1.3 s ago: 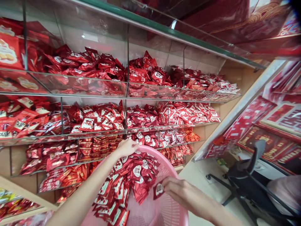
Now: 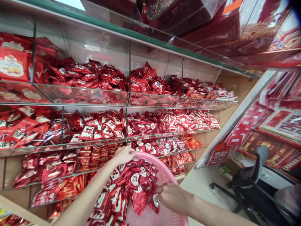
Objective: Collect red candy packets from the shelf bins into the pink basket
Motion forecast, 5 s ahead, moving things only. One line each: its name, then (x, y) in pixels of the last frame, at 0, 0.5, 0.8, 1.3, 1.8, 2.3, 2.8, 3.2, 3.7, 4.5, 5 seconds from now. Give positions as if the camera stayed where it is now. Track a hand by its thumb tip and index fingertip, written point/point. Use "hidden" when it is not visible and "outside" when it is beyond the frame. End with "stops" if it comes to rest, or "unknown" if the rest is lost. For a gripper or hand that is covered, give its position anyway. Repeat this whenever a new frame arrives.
pink plastic basket: (137, 198) (139, 196) (140, 198) (139, 201) (137, 201) (136, 203) (138, 198) (137, 187) (138, 187) (138, 188) (139, 192)
dark red candy packet: hidden hidden hidden (159, 127) (158, 185) (159, 194) (158, 194) hidden hidden hidden hidden
dark red candy packet: hidden hidden hidden hidden hidden hidden hidden hidden (148, 128) (151, 125) (152, 162)

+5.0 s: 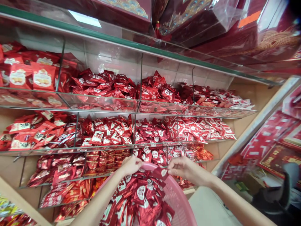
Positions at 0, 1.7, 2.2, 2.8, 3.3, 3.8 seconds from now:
pink plastic basket: (145, 205) (142, 201) (143, 201) (143, 199) (143, 203) (143, 206)
dark red candy packet: (161, 173) (161, 208) (163, 210) stops
left hand: (142, 162)/(143, 168) (140, 163)/(138, 170) (140, 163)/(139, 170) (140, 164)/(138, 172) (139, 167)/(137, 175) (140, 167)/(137, 176)
right hand: (169, 172)/(169, 176) (157, 220)/(154, 220) unknown

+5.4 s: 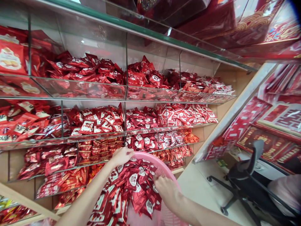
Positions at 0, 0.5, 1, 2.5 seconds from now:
pink plastic basket: (136, 197) (137, 191) (134, 184) (137, 193)
right hand: (161, 185)/(154, 178) (154, 208)/(152, 204) unknown

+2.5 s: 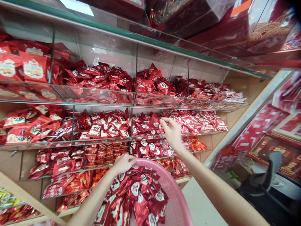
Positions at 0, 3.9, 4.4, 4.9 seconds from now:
pink plastic basket: (141, 202) (148, 186) (143, 186) (144, 185)
left hand: (137, 158)/(136, 164) (147, 153)/(139, 158) (143, 155)/(136, 162) (144, 153)/(134, 158)
right hand: (161, 121)/(159, 120) (172, 136)/(170, 139) (153, 112)/(151, 112) (158, 112)/(154, 112)

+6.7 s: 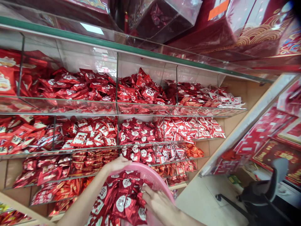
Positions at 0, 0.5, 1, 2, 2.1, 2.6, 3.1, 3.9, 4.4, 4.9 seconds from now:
pink plastic basket: (133, 203) (133, 198) (131, 196) (135, 204) (135, 204) (134, 203) (134, 201) (134, 188) (132, 184) (133, 190)
dark red candy packet: hidden hidden (138, 122) (143, 188) (143, 190) (141, 189) (141, 184) hidden hidden hidden
left hand: (134, 162)/(125, 168) (134, 161)/(125, 165) (133, 160)/(124, 164) (135, 160)/(127, 165) (135, 160)/(126, 165) (134, 161)/(126, 167) (134, 161)/(126, 167) (133, 159)/(125, 165) (131, 158)/(122, 161) (132, 158)/(122, 162)
right hand: (147, 201)/(143, 200) (142, 128)/(142, 125) (135, 125)/(136, 118) (146, 195)/(138, 183) (146, 197)/(138, 186) (146, 195)/(140, 188) (145, 189)/(141, 183) (140, 122)/(139, 123) unknown

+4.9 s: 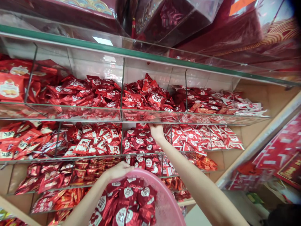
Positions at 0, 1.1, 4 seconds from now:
pink plastic basket: (136, 207) (137, 225) hidden
dark red candy packet: (146, 127) (150, 198) (148, 191)
right hand: (150, 121)/(147, 123) (152, 190)/(158, 197) (163, 191)/(161, 190)

